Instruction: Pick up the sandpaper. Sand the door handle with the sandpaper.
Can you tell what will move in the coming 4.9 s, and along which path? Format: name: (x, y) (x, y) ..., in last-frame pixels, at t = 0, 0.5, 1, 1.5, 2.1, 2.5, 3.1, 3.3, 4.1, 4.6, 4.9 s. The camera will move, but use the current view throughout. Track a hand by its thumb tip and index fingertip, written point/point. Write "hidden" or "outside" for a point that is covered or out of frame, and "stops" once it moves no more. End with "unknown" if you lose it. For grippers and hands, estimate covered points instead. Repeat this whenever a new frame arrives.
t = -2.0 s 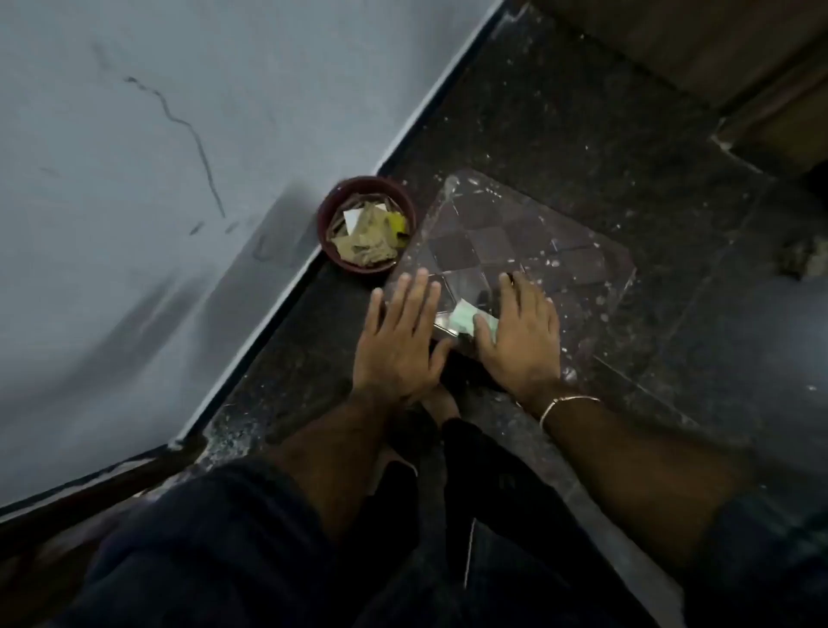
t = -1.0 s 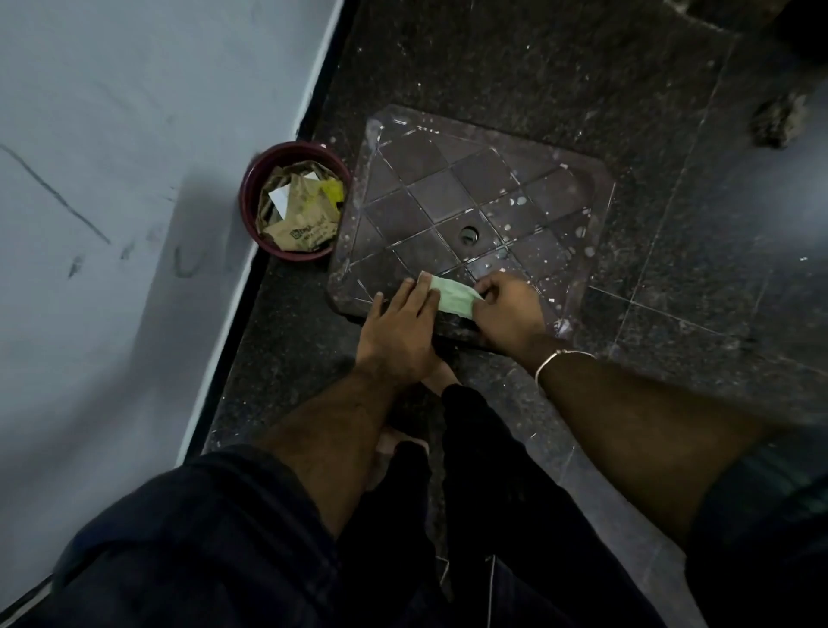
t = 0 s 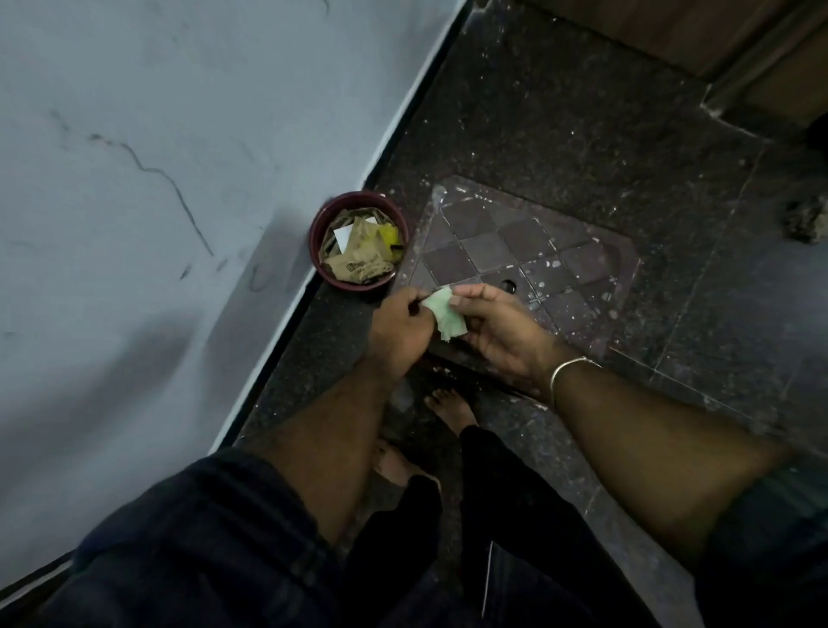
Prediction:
light green sandpaper piece: (445, 312) (350, 269) (250, 264) (84, 252) outside hidden hidden hidden hidden hidden hidden
left hand: (428, 306)/(434, 299) (328, 264)/(347, 250) (226, 240)/(251, 240) (41, 245)/(85, 232) outside unknown
right hand: (450, 303)/(452, 293) (353, 267)/(365, 243) (238, 253)/(265, 226) (57, 253)/(88, 247) outside unknown

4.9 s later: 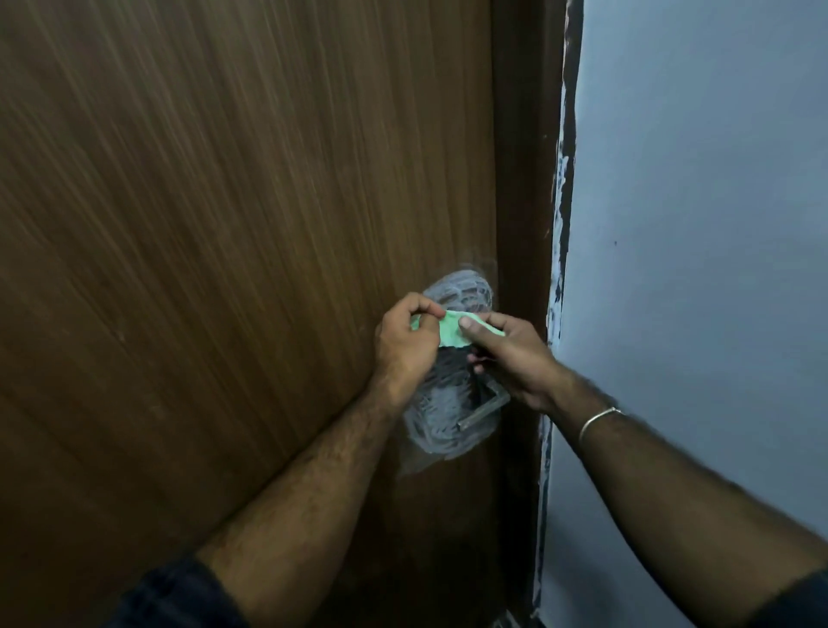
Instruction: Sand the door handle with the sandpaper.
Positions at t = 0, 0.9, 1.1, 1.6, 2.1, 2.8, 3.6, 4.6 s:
light green sandpaper piece: (455, 328) (469, 352) (461, 357) (503, 383) (476, 411) (462, 421) (461, 422) hidden
left hand: (427, 315)/(442, 312) (464, 327)/(455, 319) (458, 343)/(459, 331) (452, 413)/(463, 408) (459, 438)/(468, 437) (456, 441)/(463, 439) (457, 441)/(461, 446) (458, 432)/(458, 440)
right hand: (459, 324)/(455, 327) (466, 335)/(458, 334) (467, 333)/(460, 330) (504, 385)/(498, 381) (486, 419)/(477, 410) (474, 423)/(468, 418) (475, 423)/(465, 420) (472, 412)/(465, 404)

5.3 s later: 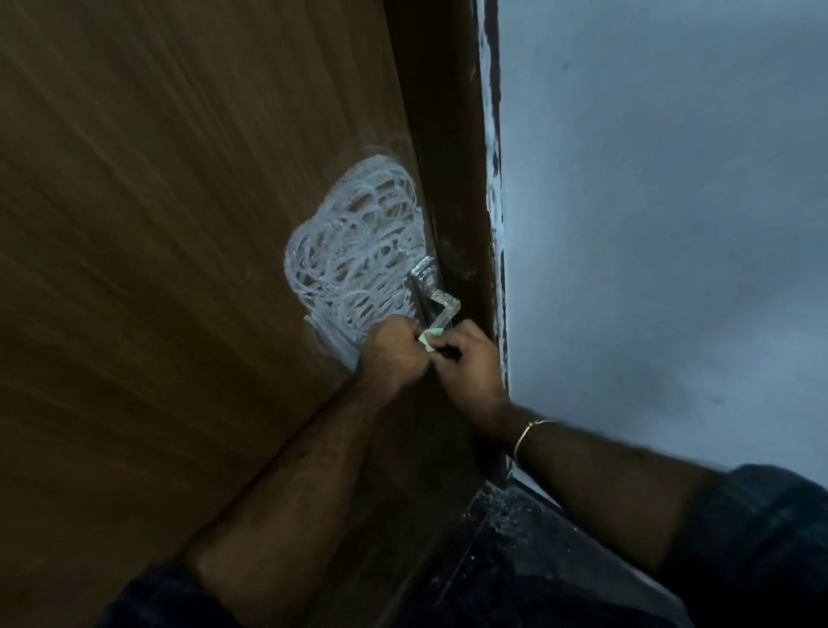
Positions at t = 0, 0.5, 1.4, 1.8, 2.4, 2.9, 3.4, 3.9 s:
light green sandpaper piece: (430, 338) (443, 329) (458, 311) (442, 319) (437, 308) (447, 299) (441, 300) (435, 299)
right hand: (430, 356)/(428, 344) (442, 339)/(437, 329) (456, 319)/(458, 308) (451, 339)/(439, 324) (449, 342)/(438, 331) (468, 333)/(448, 312) (451, 326)/(437, 315) (456, 328)/(436, 304)

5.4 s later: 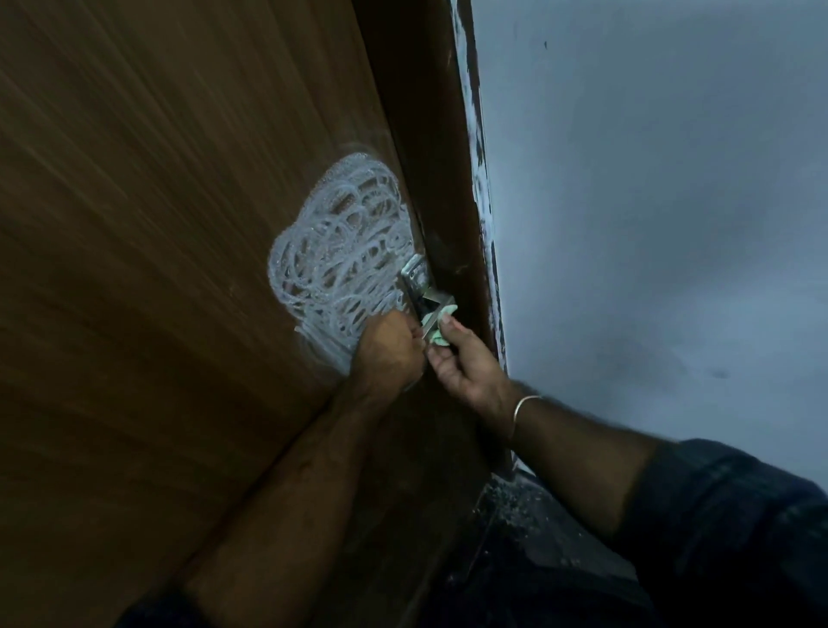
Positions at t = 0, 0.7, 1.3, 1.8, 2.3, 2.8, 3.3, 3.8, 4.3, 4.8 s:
light green sandpaper piece: (440, 325) (419, 392) (430, 310) (430, 289) (430, 335) (451, 316) (443, 296) (431, 300) (425, 330) (422, 360)
left hand: (420, 336)/(421, 336) (420, 350)/(417, 344) (418, 363)/(419, 332) (410, 371)/(419, 340) (422, 354)/(420, 357) (424, 364)/(414, 355) (417, 354)/(412, 348) (413, 342)/(414, 350) (413, 362)/(414, 361) (409, 348)/(418, 353)
right hand: (435, 326)/(430, 318) (419, 379)/(427, 374) (449, 320)/(426, 290) (451, 297)/(441, 293) (423, 362)/(428, 348) (431, 335)/(431, 314) (457, 311)/(449, 296) (442, 299)/(440, 300) (419, 338)/(423, 337) (429, 369)/(427, 357)

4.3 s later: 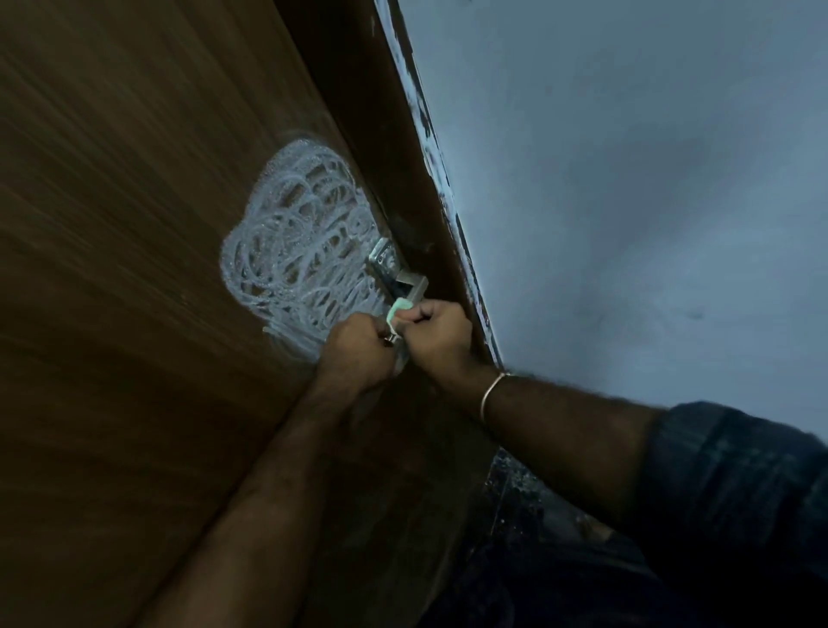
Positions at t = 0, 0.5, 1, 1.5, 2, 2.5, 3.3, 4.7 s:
light green sandpaper piece: (399, 313) (396, 344) (406, 315) (409, 314) (421, 334) (422, 332) (382, 254) (376, 238)
left hand: (390, 347)/(392, 346) (382, 334)/(391, 338) (390, 307)/(386, 304) (391, 310)/(384, 298) (379, 295)/(381, 281) (404, 318)/(407, 308) (395, 339)/(393, 321) (394, 340)/(388, 315)
right hand: (393, 322)/(397, 320) (404, 351)/(400, 340) (422, 309)/(412, 308) (414, 313)/(416, 310) (423, 322)/(416, 325) (422, 318)/(429, 294) (386, 267)/(385, 260) (395, 251)/(378, 235)

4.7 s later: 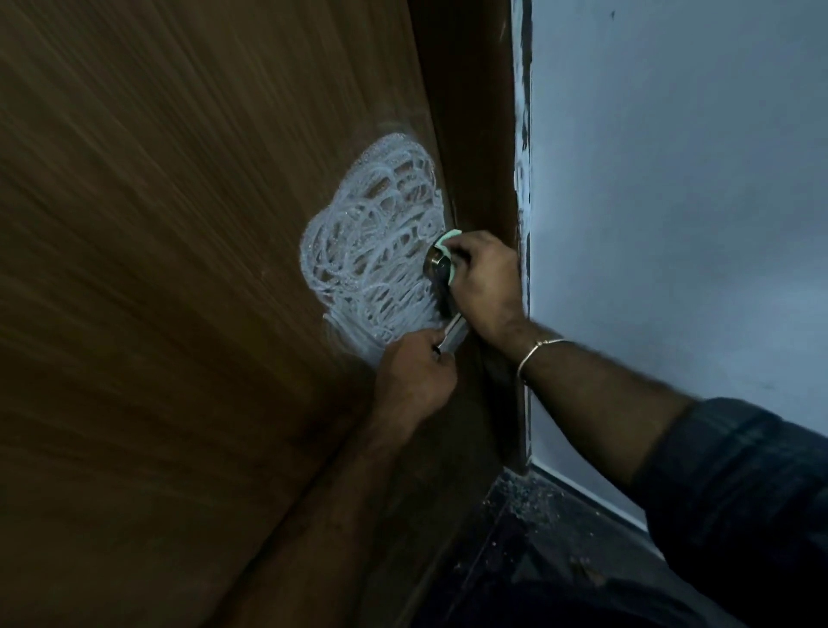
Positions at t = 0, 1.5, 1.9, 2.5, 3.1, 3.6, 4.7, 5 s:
light green sandpaper piece: (446, 241) (435, 252) (430, 256) (445, 256) (455, 268) (456, 268) (445, 277) (452, 269)
left hand: (448, 349)/(444, 321) (451, 342)/(448, 323) (452, 344)/(460, 341) (452, 343)/(447, 322) (452, 347)/(450, 325) stops
right hand: (464, 258)/(449, 238) (456, 272)/(434, 255) (454, 284)/(443, 278) (459, 261)/(445, 245) (463, 256)/(452, 239) (461, 264)/(452, 242) (464, 277)/(450, 271) (468, 275)/(454, 268)

